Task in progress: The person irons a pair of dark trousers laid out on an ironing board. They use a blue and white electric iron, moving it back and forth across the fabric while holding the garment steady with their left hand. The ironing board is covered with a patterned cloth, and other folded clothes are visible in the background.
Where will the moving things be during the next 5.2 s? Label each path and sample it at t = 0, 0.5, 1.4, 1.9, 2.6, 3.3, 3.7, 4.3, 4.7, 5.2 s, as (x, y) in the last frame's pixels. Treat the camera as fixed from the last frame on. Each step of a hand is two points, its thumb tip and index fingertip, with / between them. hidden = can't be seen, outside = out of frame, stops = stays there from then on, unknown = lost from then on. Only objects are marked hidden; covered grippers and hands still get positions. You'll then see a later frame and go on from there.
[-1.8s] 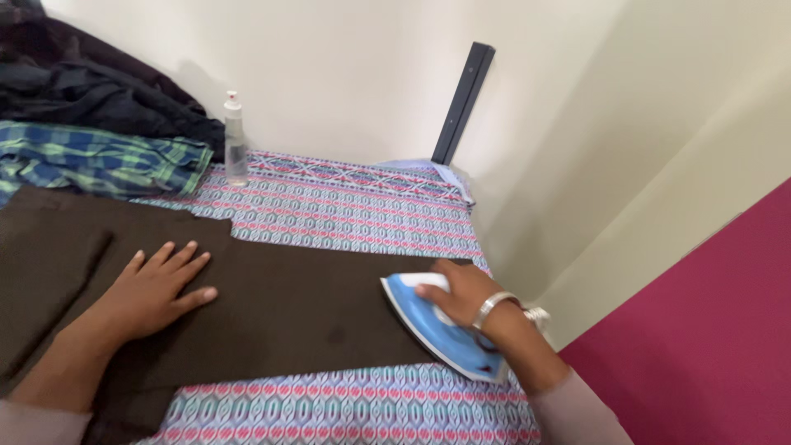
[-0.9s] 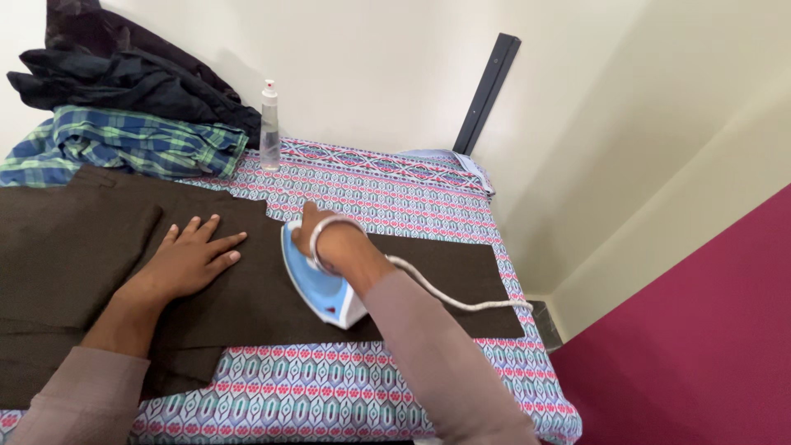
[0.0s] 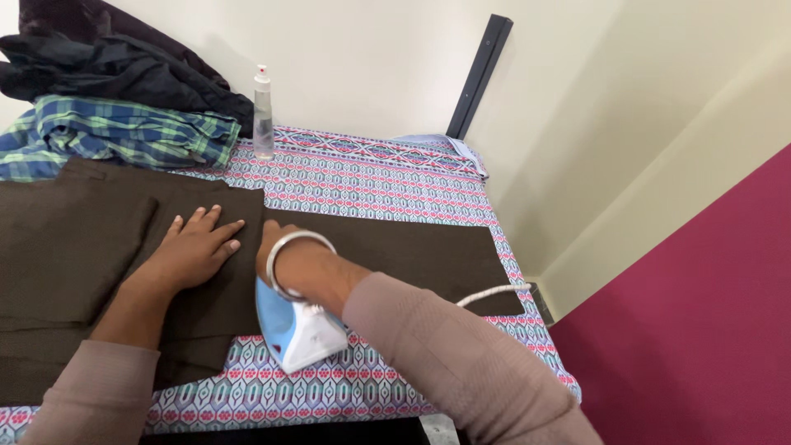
blue and white electric iron: (294, 311) (284, 260) (267, 314) (289, 239) (296, 251) (338, 282) (337, 265) (350, 256) (372, 280) (370, 275)
left hand: (235, 245)/(240, 222) (233, 246)/(238, 223) (232, 244)/(235, 220) (231, 249)/(235, 223) (236, 248)/(240, 223) (252, 248)/(250, 220) (264, 262)/(262, 229) stops
right hand: (283, 279)/(283, 244) (269, 211)/(280, 206) (250, 238)/(268, 234) (271, 194)/(272, 186) (262, 212)/(269, 196) (306, 239)/(302, 224) (306, 223)/(308, 211) (324, 215)/(327, 203) (344, 237)/(347, 225) (344, 235)/(345, 221)

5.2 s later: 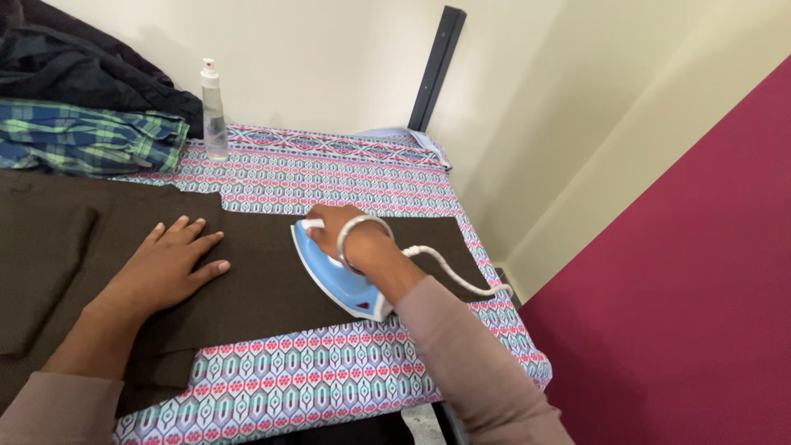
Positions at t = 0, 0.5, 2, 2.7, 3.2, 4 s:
blue and white electric iron: (340, 271) (332, 256) (383, 283) (395, 280) (398, 264) (427, 285)
right hand: (311, 232)/(311, 218) (303, 213)/(306, 200) (355, 241)/(358, 232) (369, 239)/(373, 227) (375, 223)/(382, 211) (405, 241)/(408, 230)

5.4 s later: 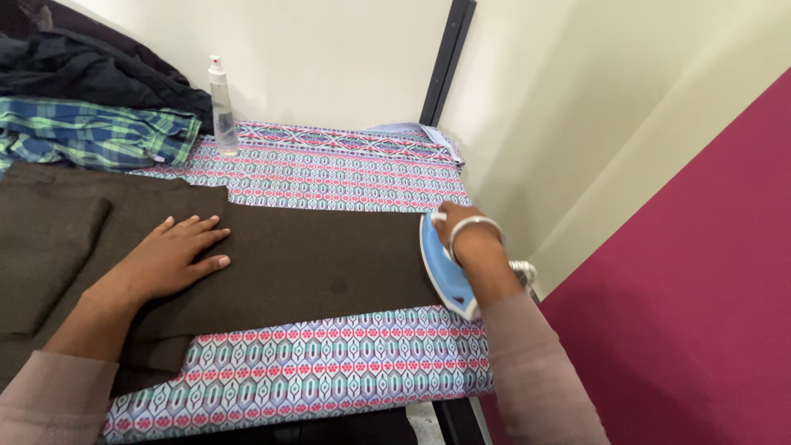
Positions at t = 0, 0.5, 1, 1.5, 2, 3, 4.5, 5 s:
blue and white electric iron: (452, 265) (469, 267) (459, 242) (400, 234) (448, 264) (462, 248) (355, 274) (269, 301)
left hand: (224, 263)/(224, 231) (224, 261)/(224, 230) (225, 260)/(225, 228) (226, 260)/(226, 229) (227, 261)/(227, 229) (225, 261)/(226, 229) (215, 256)/(213, 223) (182, 244)/(180, 210)
right hand: (437, 218)/(444, 208) (453, 222)/(459, 211) (443, 203)/(450, 192) (373, 206)/(382, 192) (428, 221)/(447, 214) (444, 210)/(463, 202) (324, 257)/(376, 253) (226, 293)/(286, 275)

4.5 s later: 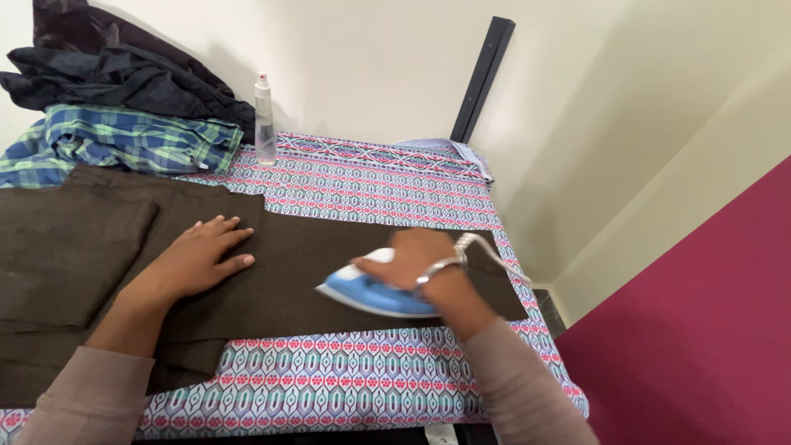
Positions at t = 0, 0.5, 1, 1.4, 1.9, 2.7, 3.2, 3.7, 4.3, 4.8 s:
blue and white electric iron: (383, 287) (301, 307) (221, 308) (188, 314) (188, 311) (209, 286) (183, 290) (243, 255) (228, 244) (208, 234)
left hand: (248, 261)/(248, 230) (222, 248)/(221, 215) (77, 336)/(37, 304) (76, 351)/(28, 311) (51, 338)/outside (148, 314)/(122, 337) stops
right hand: (355, 268)/(404, 267) (263, 298)/(317, 284) (164, 301)/(231, 282) (126, 308)/(200, 290) (126, 305)/(200, 284) (140, 266)/(210, 261) (118, 277)/(191, 261) (201, 245)/(254, 224) (184, 225)/(239, 217) (163, 203)/(210, 191)

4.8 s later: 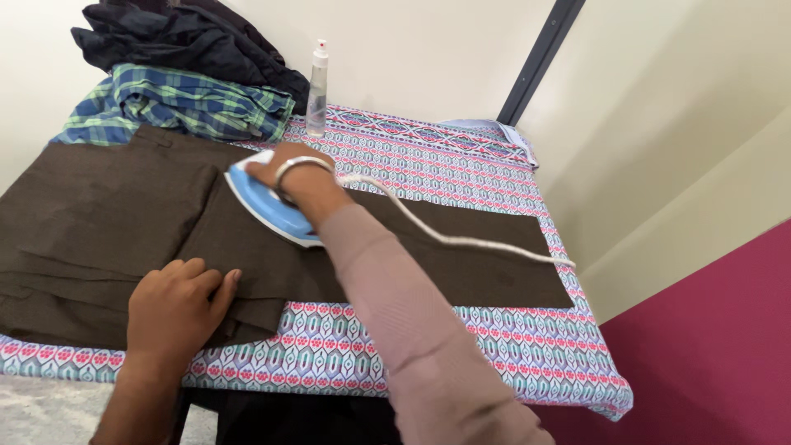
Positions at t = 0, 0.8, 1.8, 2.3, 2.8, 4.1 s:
blue and white electric iron: (278, 200) (275, 185) (292, 185) (324, 203) (283, 187) (401, 242)
left hand: (238, 272)/(213, 293) (238, 277)/(214, 296) (237, 272)/(212, 297) (237, 273)/(209, 299) (234, 273)/(207, 299) (299, 210)/(295, 179)
right hand: (243, 167)/(280, 158) (249, 152)/(270, 141) (268, 159)/(290, 146) (305, 181)/(323, 167) (259, 162)/(283, 151) (381, 213)/(396, 199)

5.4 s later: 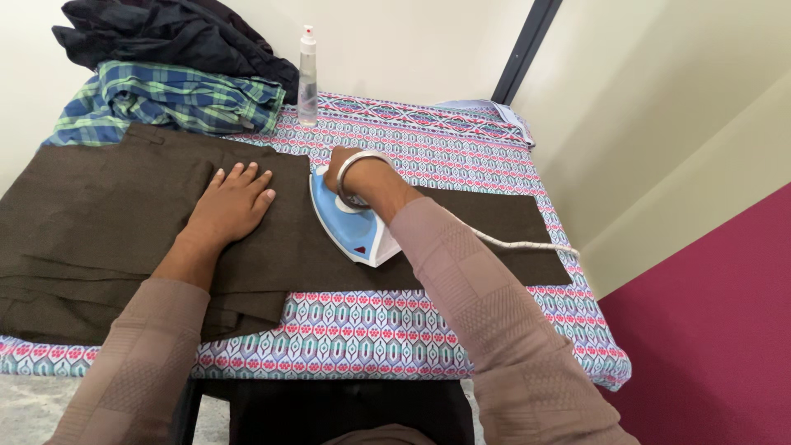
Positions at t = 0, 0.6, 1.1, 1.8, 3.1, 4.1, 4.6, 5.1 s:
blue and white electric iron: (351, 216) (332, 270) (337, 235) (337, 203) (347, 261) (366, 227) (389, 268) (401, 242)
right hand: (330, 175)/(343, 168) (315, 213)/(331, 206) (319, 179)/(331, 172) (319, 152)/(329, 149) (325, 206)/(338, 194) (353, 172)/(361, 167) (373, 216)/(385, 203) (385, 194)/(394, 184)

